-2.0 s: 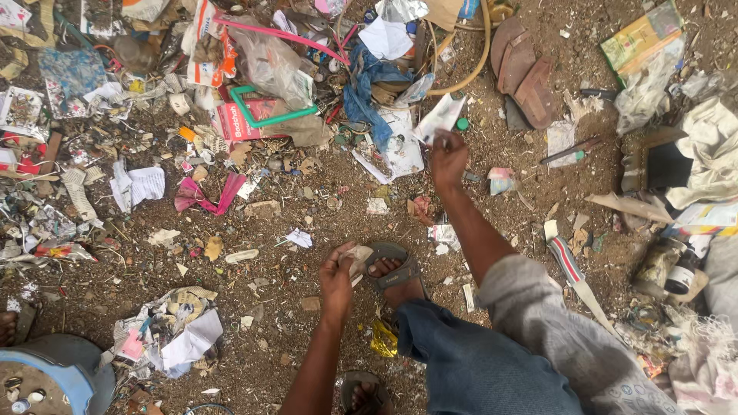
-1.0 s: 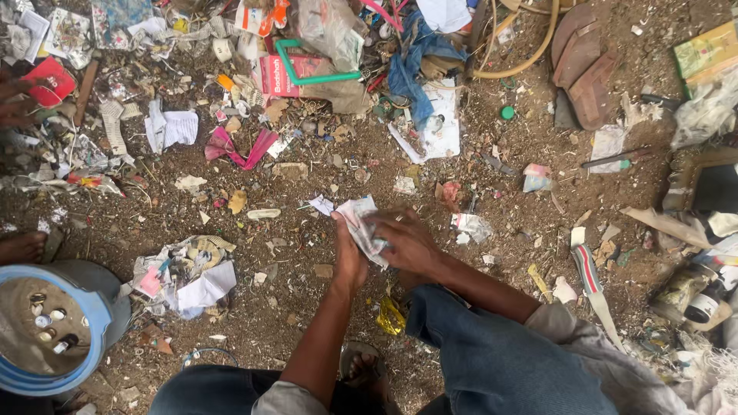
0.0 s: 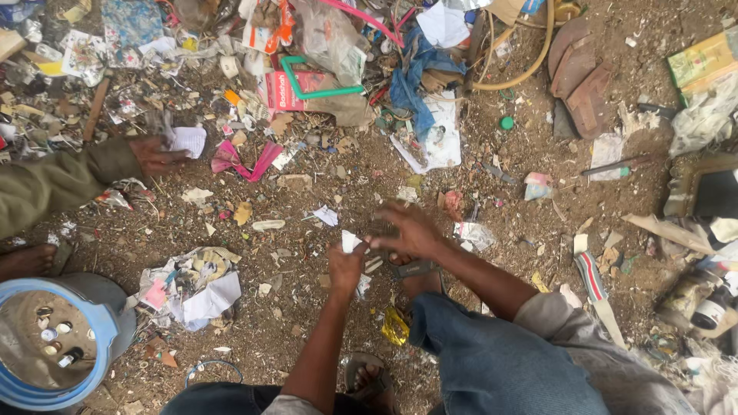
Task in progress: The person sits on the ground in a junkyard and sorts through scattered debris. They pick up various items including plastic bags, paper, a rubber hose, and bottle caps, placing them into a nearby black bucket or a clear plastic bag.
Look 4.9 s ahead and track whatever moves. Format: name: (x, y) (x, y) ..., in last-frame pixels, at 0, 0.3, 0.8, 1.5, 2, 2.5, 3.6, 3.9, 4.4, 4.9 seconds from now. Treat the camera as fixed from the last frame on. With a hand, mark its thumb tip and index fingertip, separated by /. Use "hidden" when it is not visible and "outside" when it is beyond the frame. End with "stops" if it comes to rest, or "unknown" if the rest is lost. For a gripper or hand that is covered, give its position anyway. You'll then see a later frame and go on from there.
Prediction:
white printed wrapper: (355, 261) (348, 269) (345, 267) (356, 242) (329, 198) outside outside outside outside outside
green bottle cap: (506, 122) (506, 122) (506, 125) (394, 204) (172, 301) outside hidden hidden hidden hidden
flat white plastic piece with a hole: (441, 130) (438, 110) (435, 130) stops
left hand: (370, 236)/(349, 238) (366, 249)/(344, 252) (359, 250)/(353, 255) (369, 219)/(371, 219) (339, 214)/(327, 179) outside outside outside/(311, 411) outside outside
right hand: (378, 232)/(380, 210) (422, 143)/(430, 126) (510, 111)/(507, 105) (395, 193)/(392, 192) (318, 170)/(297, 183) (246, 181)/(232, 176) (221, 258)/(226, 250) (249, 222)/(251, 217) (243, 238)/(247, 229) unknown

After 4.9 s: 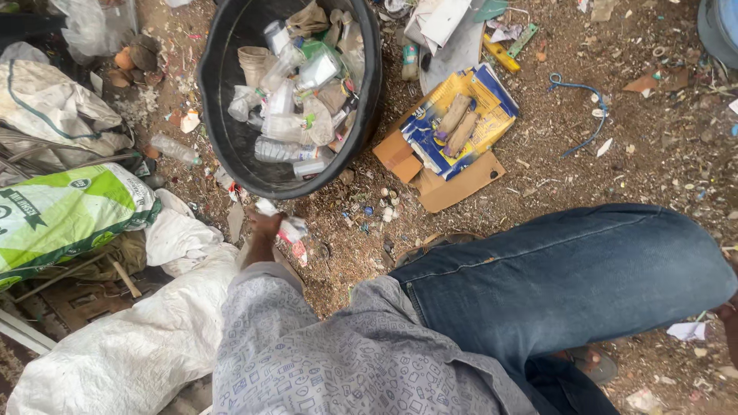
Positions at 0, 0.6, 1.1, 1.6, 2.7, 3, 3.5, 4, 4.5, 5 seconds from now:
flat white plastic piece with a hole: outside outside outside outside (624, 410) outside outside hidden hidden hidden
left hand: (296, 210)/(266, 215) (465, 196)/(472, 188) outside (674, 376)/(701, 373) (644, 376)/(656, 391) outside outside outside (683, 372)/(729, 384) (668, 347)/(696, 352)

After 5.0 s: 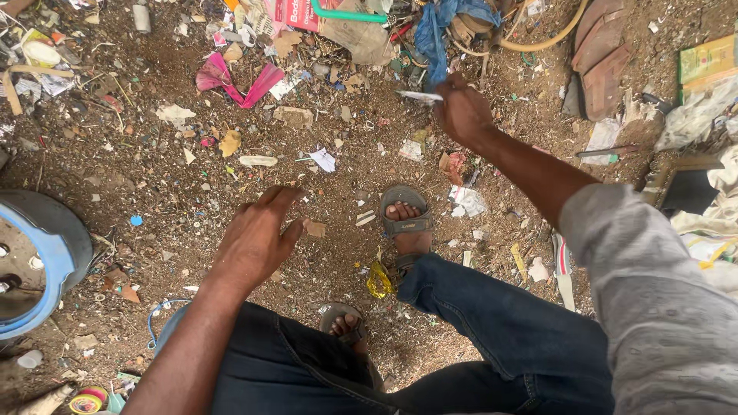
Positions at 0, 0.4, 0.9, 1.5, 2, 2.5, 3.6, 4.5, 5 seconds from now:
folded white paper: (421, 97) (354, 185) (245, 168) (223, 186) (232, 179) (271, 233) hidden hidden hidden
small crumpled white paper scrap: (323, 159) (323, 159) (323, 159) (295, 128) hidden hidden hidden hidden hidden
small cardboard scrap: (293, 116) (293, 116) (293, 116) (292, 146) (292, 173) (275, 203) hidden hidden hidden
left hand: (302, 226)/(301, 195) (336, 202)/(334, 171) (231, 176)/(227, 163) (215, 191)/(212, 177) (232, 193)/(233, 174) (288, 215)/(284, 199) (310, 315)/(316, 292) (341, 326)/(348, 322) (315, 313)/(327, 293)
right hand: (439, 104)/(433, 94) (383, 179)/(369, 169) (421, 163)/(419, 155) (310, 133)/(291, 116) (309, 169)/(288, 161) (299, 217)/(280, 185) (364, 143)/(351, 145) (287, 201)/(276, 206) (297, 209)/(266, 207)

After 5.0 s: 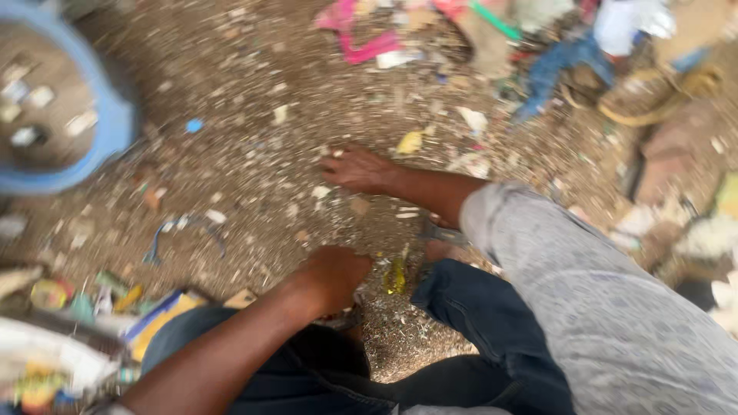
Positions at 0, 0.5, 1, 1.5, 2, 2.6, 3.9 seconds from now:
folded white paper: hidden hidden (287, 190) (295, 200) (307, 203) (320, 206) (221, 229)
pinkish crumpled scrap: hidden hidden hidden (298, 202) (312, 206) (326, 207) (226, 228)
left hand: (343, 288)/(359, 273) (318, 211)/(327, 197) (289, 183)/(294, 171) (296, 192)/(297, 180) (314, 197)/(316, 187) (328, 199)/(327, 190) (217, 227)/(217, 213)
right hand: (344, 182)/(315, 168) (517, 238)/(522, 226) outside (525, 262)/(529, 253) (530, 345)/(537, 341) (464, 181)/(464, 155) (457, 106)/(461, 86)

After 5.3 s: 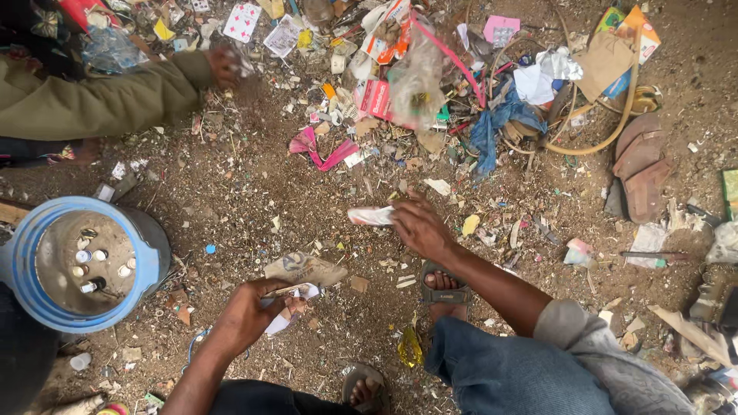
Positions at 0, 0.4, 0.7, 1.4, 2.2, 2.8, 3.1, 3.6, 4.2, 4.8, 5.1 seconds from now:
folded white paper: (289, 305) (291, 305) (288, 304) (392, 262) (362, 297) (265, 284) (221, 358) (193, 189) hidden hidden hidden
pinkish crumpled scrap: (296, 305) (296, 305) hidden hidden (372, 293) (265, 271) (238, 231) (202, 176) hidden hidden hidden
white, green and orange wrapper: (372, 216) (429, 134) (442, 215) (520, 279) (366, 248) (290, 209) (298, 225) (346, 266) (264, 338) hidden hidden
clear plastic bag: (416, 83) (416, 83) (451, 140) (439, 192) stops
left hand: (286, 304)/(295, 289) (286, 305)/(293, 291) (286, 305)/(293, 291) (389, 264)/(393, 259) (364, 289)/(369, 274) (248, 281)/(235, 259) (219, 357)/(211, 350) (222, 220)/(187, 205) (256, 353)/(254, 341) outside outside
right hand: (392, 211)/(386, 201) (446, 124)/(445, 95) (466, 202)/(463, 169) (513, 259)/(489, 251) (389, 254)/(370, 216) (292, 207)/(279, 195) (297, 213)/(289, 204) (342, 257)/(342, 254) (273, 252)/(265, 243) (308, 217)/(303, 214) (367, 165)/(363, 156)

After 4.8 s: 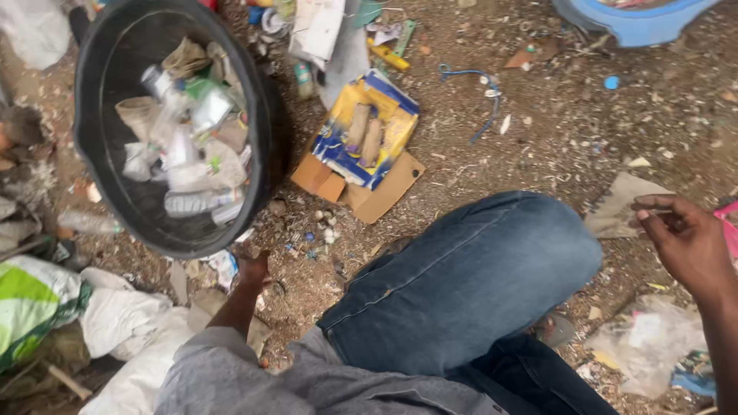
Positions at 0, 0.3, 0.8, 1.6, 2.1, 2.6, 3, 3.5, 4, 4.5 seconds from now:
clear plastic bag: (646, 344) (646, 344) (630, 336) (599, 317) (561, 263) (538, 244) (572, 256) (558, 253) (534, 218) (589, 273)
left hand: (273, 246)/(254, 241) (387, 201)/(391, 194) (634, 246)/(652, 233) (624, 286)/(624, 281) (554, 255)/(553, 242) (555, 244)/(565, 224) (563, 248)/(571, 229) (562, 255)/(570, 239) (552, 256)/(550, 250) (596, 262)/(627, 234)
right hand: (642, 213)/(640, 202) outside (607, 355)/(649, 343) (628, 352)/(652, 347) (551, 293)/(549, 269) (514, 255)/(504, 237) (549, 268)/(549, 256) (543, 263)/(540, 255) (526, 217)/(519, 208) (570, 259)/(568, 245)

